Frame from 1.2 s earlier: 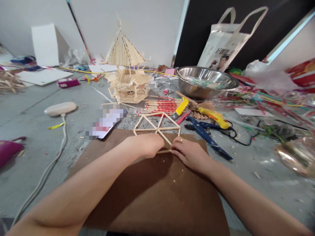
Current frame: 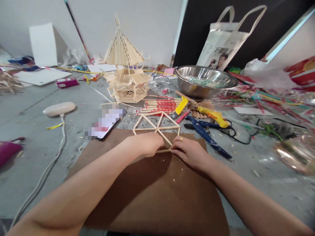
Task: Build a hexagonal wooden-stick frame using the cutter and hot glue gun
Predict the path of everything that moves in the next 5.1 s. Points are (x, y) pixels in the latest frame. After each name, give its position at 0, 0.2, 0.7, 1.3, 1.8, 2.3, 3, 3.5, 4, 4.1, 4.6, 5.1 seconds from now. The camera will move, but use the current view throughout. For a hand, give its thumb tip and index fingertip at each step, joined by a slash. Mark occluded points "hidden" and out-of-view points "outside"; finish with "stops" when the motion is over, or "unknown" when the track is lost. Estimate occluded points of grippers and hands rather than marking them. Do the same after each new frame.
hexagonal wooden-stick frame: (157, 130) (157, 130) (157, 129) (157, 130) (158, 129) (156, 130) (157, 132) (157, 134) (161, 138) (160, 136) (154, 136) (154, 136)
left hand: (152, 150)/(154, 155) (152, 151)/(154, 154) (153, 150)/(154, 151) (155, 150)/(155, 153) (159, 153)/(156, 152) (153, 150)/(154, 152) (148, 136)/(149, 136) (146, 132)/(149, 133) (162, 133)/(160, 134) (163, 140)/(161, 142) (155, 150)/(153, 150) (153, 152)/(159, 152)
right hand: (173, 150)/(172, 152) (173, 150)/(172, 152) (174, 149)/(171, 149) (173, 150)/(170, 151) (176, 146)/(171, 145) (179, 145)/(173, 145) (177, 146)/(173, 139) (174, 158)/(167, 154) (174, 155)/(170, 152) (175, 151)/(172, 149) (178, 129)/(178, 130) (167, 108)/(165, 109)

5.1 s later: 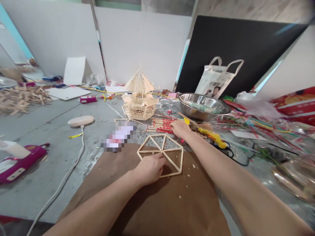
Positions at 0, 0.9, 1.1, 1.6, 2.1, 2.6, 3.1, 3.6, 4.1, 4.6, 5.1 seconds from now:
wooden chopstick: hidden hidden hidden hidden hidden (164, 123) (189, 114) (191, 137) (191, 135) (187, 134) (214, 124)
red-printed chopstick wrapper: hidden hidden hidden hidden hidden (166, 123) (186, 119) (189, 139) (186, 136) (178, 137) (166, 128)
left hand: (161, 166)/(166, 166) (163, 165)/(163, 167) (163, 164)/(165, 165) (163, 163)/(164, 165) (162, 164)/(164, 167) (163, 164)/(166, 167) (165, 152)/(165, 141) (176, 145)/(172, 152) (176, 143)/(176, 149) (170, 141)/(165, 148) (155, 130)/(151, 136)
right hand: (172, 127)/(170, 128) (160, 130)/(160, 131) (160, 130)/(160, 130) (173, 114)/(172, 114) (165, 131)/(164, 130) (162, 129)/(162, 127) (180, 123)/(182, 123) (198, 130)/(191, 132) (182, 137)/(176, 140) (201, 128)/(199, 132) (236, 124)/(236, 124)

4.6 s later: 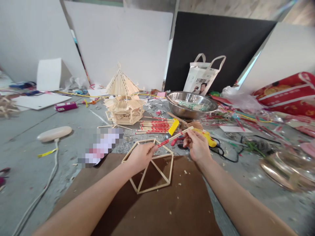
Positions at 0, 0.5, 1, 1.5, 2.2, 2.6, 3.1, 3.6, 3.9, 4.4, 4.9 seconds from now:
wooden chopstick: (174, 137) (201, 123) (164, 165) (169, 167) (161, 185) stops
red-printed chopstick wrapper: (164, 142) (152, 132) (147, 134) (141, 137) stops
left hand: (157, 147)/(153, 155) (141, 136)/(138, 142) (137, 136)/(137, 133) (161, 172)/(160, 174) (156, 175)/(156, 180) (153, 176)/(154, 180) (153, 181)/(154, 184) (152, 189)/(151, 188) (151, 188)/(151, 187) (151, 192)/(151, 188) (151, 190)/(151, 189)
right hand: (188, 130)/(187, 134) (223, 122)/(222, 122) (184, 149)/(181, 155) (183, 155)/(182, 156) (177, 178)/(173, 182) (176, 177)/(174, 182) (176, 178)/(172, 183) (173, 182)/(172, 185) (175, 181)/(174, 185) (174, 181)/(174, 185) (173, 181)/(172, 184)

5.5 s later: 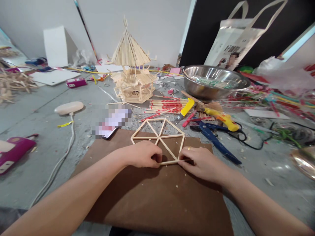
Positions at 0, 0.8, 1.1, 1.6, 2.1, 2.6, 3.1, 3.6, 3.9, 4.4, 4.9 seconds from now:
wooden chopstick: (169, 163) (169, 162) (170, 162) (169, 162) (174, 162) (181, 152) (195, 123) (184, 112) (185, 109) (198, 119) (191, 113)
blue-handled cutter: (212, 136) (212, 136) (212, 136) (212, 136) (212, 136) (212, 136) (211, 130) (211, 129) (235, 117) (216, 128) (214, 127)
red-printed chopstick wrapper: hidden hidden hidden hidden hidden hidden hidden hidden (251, 95) outside outside
left hand: (159, 165)/(159, 165) (162, 156)/(162, 158) (162, 156)/(163, 157) (161, 156)/(162, 157) (173, 156)/(170, 159) (181, 152)/(173, 155) (177, 129)/(171, 138) (171, 121)/(169, 129) (172, 119)/(172, 126) (183, 130)/(183, 138) (179, 126)/(176, 137)
right hand: (182, 160)/(183, 164) (182, 160)/(183, 164) (182, 161)/(183, 163) (182, 161)/(183, 163) (183, 161)/(185, 163) (187, 153)/(188, 155) (213, 126)/(216, 122) (215, 132)/(217, 132) (225, 122)/(228, 124) (217, 128)/(200, 125) (216, 130)/(196, 123)

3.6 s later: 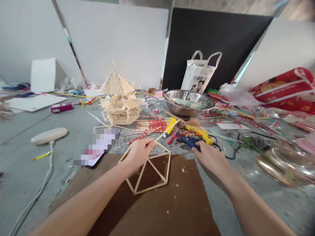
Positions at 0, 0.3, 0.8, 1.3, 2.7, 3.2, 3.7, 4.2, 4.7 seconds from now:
wooden chopstick: (165, 132) (166, 130) (177, 138) (170, 134) (183, 141) (184, 144) (184, 144) (185, 143) (187, 146)
blue-handled cutter: (193, 144) (206, 133) (195, 143) (193, 142) (177, 156) (176, 158) stops
red-printed chopstick wrapper: hidden (205, 122) (252, 180) stops
left hand: (155, 141)/(155, 149) (155, 140)/(157, 146) (166, 150)/(167, 157) (162, 147)/(161, 157) (165, 154)/(166, 159) (165, 156)/(170, 160) (165, 155)/(165, 164) (167, 156)/(172, 157) (173, 158)/(167, 167)
right hand: (194, 147)/(196, 147) (198, 139)/(201, 140) (194, 144)/(181, 143) (193, 147)/(178, 141) (181, 163)/(174, 145) (177, 164)/(173, 147) (176, 165)/(175, 151) (179, 165)/(176, 152) (181, 166)/(176, 152)

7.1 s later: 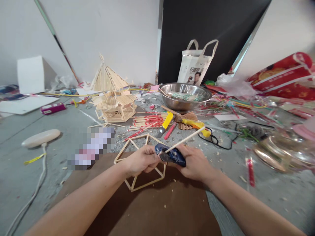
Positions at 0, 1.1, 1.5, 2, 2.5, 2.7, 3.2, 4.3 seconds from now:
wooden chopstick: (182, 141) (182, 140) (181, 138) (180, 137) (181, 139) (182, 138) (180, 136) (155, 124)
blue-handled cutter: (173, 155) (173, 156) (173, 153) (172, 152) (172, 154) (172, 154) (172, 153) (162, 141)
left hand: (165, 156)/(162, 164) (164, 156)/(163, 165) (166, 151)/(165, 158) (164, 151)/(165, 159) (167, 154)/(162, 162) (164, 155)/(163, 164) (164, 152)/(168, 155) (147, 135)/(147, 141)
right hand: (173, 162)/(172, 151) (175, 163)/(171, 151) (176, 161)/(174, 152) (175, 160)/(172, 145) (174, 161)/(171, 148) (175, 162)/(172, 150) (176, 161)/(176, 153) (161, 146)/(162, 148)

